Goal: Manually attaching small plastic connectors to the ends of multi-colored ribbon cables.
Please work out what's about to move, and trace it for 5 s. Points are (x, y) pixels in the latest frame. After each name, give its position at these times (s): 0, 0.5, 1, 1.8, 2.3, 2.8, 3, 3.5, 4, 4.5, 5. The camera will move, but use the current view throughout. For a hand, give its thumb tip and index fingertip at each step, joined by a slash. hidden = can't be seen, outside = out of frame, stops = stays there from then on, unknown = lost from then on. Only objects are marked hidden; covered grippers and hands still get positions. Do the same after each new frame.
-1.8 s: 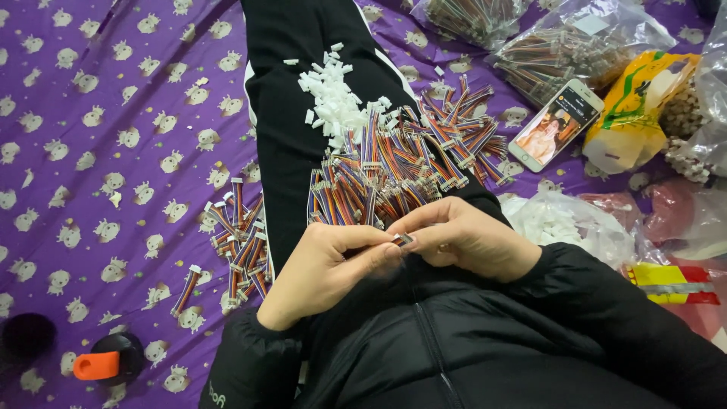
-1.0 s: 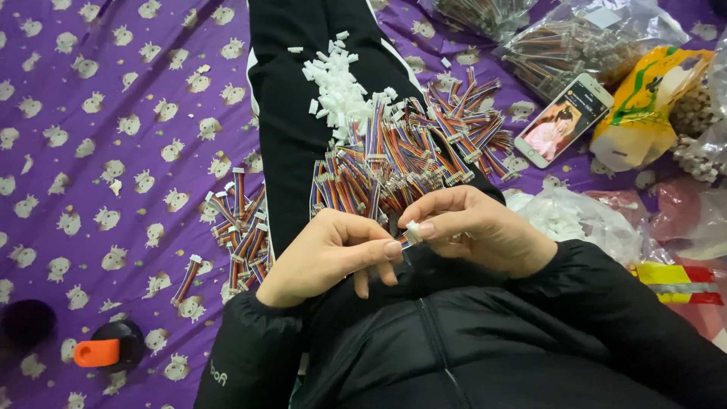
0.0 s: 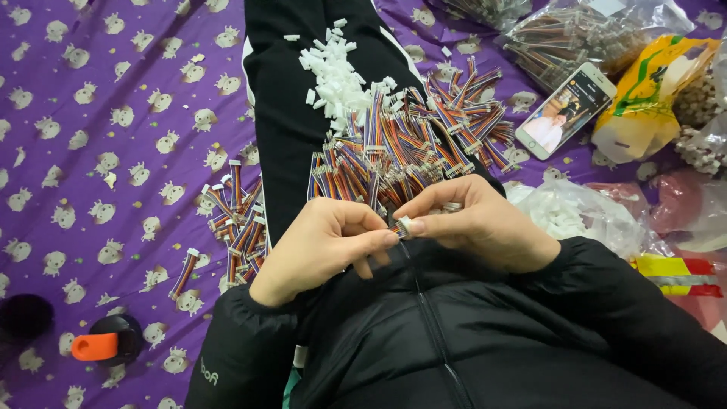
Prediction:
multi-colored ribbon cable: (396, 232) (392, 226) (393, 222) (394, 221) (391, 221) (389, 220) (388, 219) (384, 221) (346, 201) hidden hidden
small white plastic connector: (406, 225) (393, 214) (402, 212) (402, 211) (400, 212) (397, 212) (396, 214) (392, 213) (355, 194) hidden hidden
handful of white plastic connectors: (451, 208) (437, 208) (447, 203) (442, 201) (440, 201) (435, 204) (434, 205) (429, 205) hidden hidden hidden
left hand: (386, 240)/(391, 244) (389, 215)/(391, 221) (385, 212)/(389, 236) (385, 227)/(388, 250) (377, 225)/(389, 244) (377, 224)/(386, 243) (383, 227)/(385, 234) (377, 222)/(380, 244) (338, 207)/(356, 220) (358, 220)/(357, 221) (412, 211)/(388, 219)
right hand: (411, 230)/(404, 215) (397, 221)/(390, 204) (413, 219)/(402, 208) (411, 217)/(401, 211) (404, 219)/(398, 206) (398, 218)/(392, 204) (400, 217)/(395, 205) (399, 220)/(395, 207) (412, 183)/(405, 183) (451, 228)/(458, 223) (445, 228)/(457, 223)

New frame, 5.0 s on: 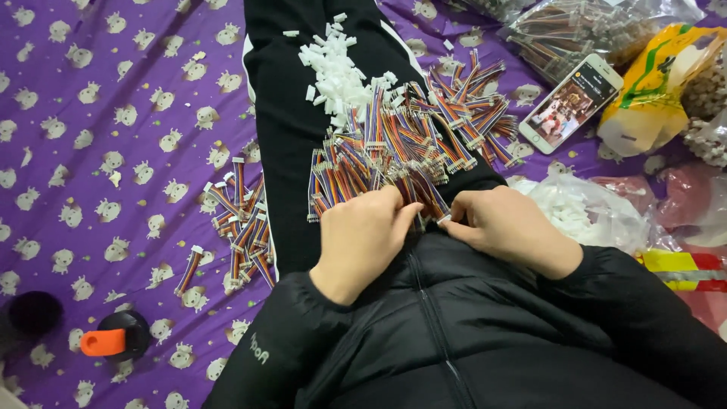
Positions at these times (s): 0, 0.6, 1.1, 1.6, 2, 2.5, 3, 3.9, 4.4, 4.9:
multi-colored ribbon cable: hidden hidden (442, 200) (431, 204) (435, 172) (416, 179) (402, 197) (424, 216) (420, 196) (422, 195)
handful of white plastic connectors: hidden hidden (513, 210) (495, 208) (480, 206) (461, 204) (454, 219) hidden hidden (465, 207)
left hand: (416, 209)/(391, 216) (431, 213)/(417, 214) (430, 201)/(444, 195) (418, 192)/(438, 176) (425, 194)/(400, 117) (425, 188)/(443, 177) (383, 167)/(404, 158) (437, 198)/(450, 209) (428, 194)/(438, 200) (421, 203)/(432, 204)
right hand: (449, 226)/(461, 221) (440, 233)/(454, 230) (494, 189)/(484, 196) (445, 218)/(460, 248) (446, 203)/(442, 209) (436, 216)/(426, 220) (425, 235)/(414, 238) (437, 177)/(426, 183) (437, 172)/(422, 177) (442, 194)/(408, 177)

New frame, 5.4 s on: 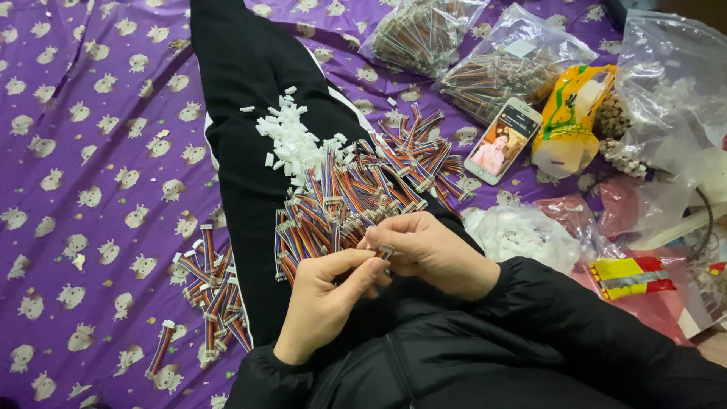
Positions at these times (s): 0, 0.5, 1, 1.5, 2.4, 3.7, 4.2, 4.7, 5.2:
multi-colored ribbon cable: (382, 254) (379, 255) (374, 265) (373, 267) (369, 265) (364, 262) (359, 261) (354, 264) (215, 263)
small white plastic connector: hidden (372, 250) (382, 253) (380, 254) (375, 255) (372, 253) (366, 253) (361, 253) (222, 250)
handful of white plastic connectors: (412, 249) (417, 248) (422, 246) (420, 248) (414, 239) (408, 238) (402, 240) (397, 244) hidden
left hand: (377, 266)/(389, 266) (371, 267)/(383, 269) (359, 274)/(371, 279) (361, 274)/(369, 284) (359, 275)/(366, 282) (345, 264)/(361, 274) (348, 266)/(358, 278) (346, 262)/(350, 283) (214, 265)/(227, 275)
right hand: (375, 232)/(370, 254) (387, 254)/(365, 252) (394, 258)/(377, 243) (394, 262)/(379, 246) (384, 264)/(371, 248) (376, 257)/(367, 243) (372, 259)/(367, 245) (367, 261)/(361, 245) (416, 232)/(414, 237)

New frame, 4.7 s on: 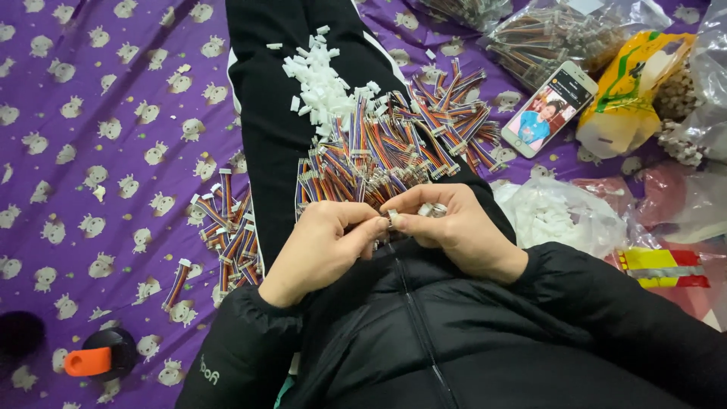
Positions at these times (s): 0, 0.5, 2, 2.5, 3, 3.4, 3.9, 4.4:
multi-colored ribbon cable: (385, 226) (241, 210) hidden hidden hidden hidden hidden hidden
multi-colored ribbon cable: hidden hidden hidden hidden hidden (434, 219) (454, 181) (414, 185)
small white plastic connector: (393, 216) (249, 197) hidden hidden hidden hidden hidden hidden
handful of white plastic connectors: (432, 210) hidden hidden hidden (481, 219) (497, 218) (521, 216) hidden
left hand: (378, 223)/(379, 245) (240, 211)/(251, 224) (402, 215)/(407, 200) (402, 217)/(405, 200) (417, 205)/(416, 207) (424, 211)/(433, 207) (409, 199)/(416, 153) (439, 225)/(448, 206)
right hand: (398, 225)/(393, 208) (452, 201)/(448, 205) (434, 244)/(413, 248) (440, 243)/(419, 244) (455, 191)/(445, 202) (449, 230)/(455, 253) (500, 189)/(477, 214) (440, 221)/(440, 238)

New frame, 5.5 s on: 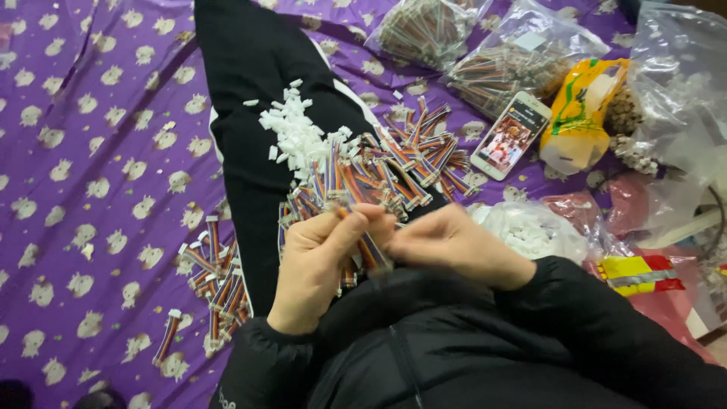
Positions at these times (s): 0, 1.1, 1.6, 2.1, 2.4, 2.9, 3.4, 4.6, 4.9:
multi-colored ribbon cable: (366, 241) (384, 259) (392, 278) (384, 226) (388, 231) (388, 247) (394, 255) (418, 274) (420, 268)
small white plastic connector: hidden hidden hidden hidden (398, 222) (386, 236) (385, 249) (390, 221) (385, 218)
handful of white plastic connectors: hidden (436, 223) (432, 229) (428, 235) (427, 240) (424, 225) (428, 233) (431, 237) (419, 234)
left hand: (357, 219)/(377, 212) (394, 250)/(410, 253) (402, 261)/(422, 263) (380, 233)/(395, 231) (383, 241)/(398, 248) (382, 257)/(396, 260) (387, 264)/(401, 267) (408, 284)/(417, 283) (407, 281)/(414, 271)
right hand: (402, 252)/(398, 265) (401, 236)/(391, 232) (401, 229)/(383, 246) (416, 188)/(370, 205) (406, 227)/(368, 209) (399, 237)/(382, 232) (394, 245)/(380, 259) (399, 219)/(379, 218) (395, 217)/(378, 217)

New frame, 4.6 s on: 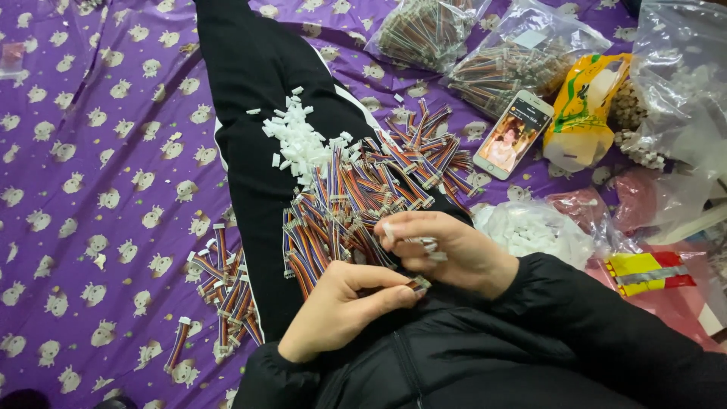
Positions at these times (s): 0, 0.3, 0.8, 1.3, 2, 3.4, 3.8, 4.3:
multi-colored ribbon cable: (417, 285) (418, 280) (386, 260) (386, 260) (377, 253) (374, 259) hidden hidden
small white plastic connector: (389, 232) (383, 230) (392, 248) (390, 251) (376, 238) (373, 245) hidden hidden
handful of white plastic connectors: (429, 248) (417, 244) (435, 255) (435, 256) (419, 234) (418, 236) hidden hidden
left hand: (407, 296)/(416, 294) (405, 294)/(412, 282) (375, 269)/(385, 270) (372, 270)/(382, 276) (369, 253)/(378, 261) (358, 256)/(366, 276) (236, 266)/(227, 245) (369, 278)/(379, 269)
right hand: (397, 231)/(378, 229) (393, 228)/(376, 228) (399, 247)/(385, 239) (399, 251)/(384, 243) (388, 247)/(380, 235) (382, 247)/(374, 238) (429, 227)/(425, 223) (424, 249)/(422, 251)

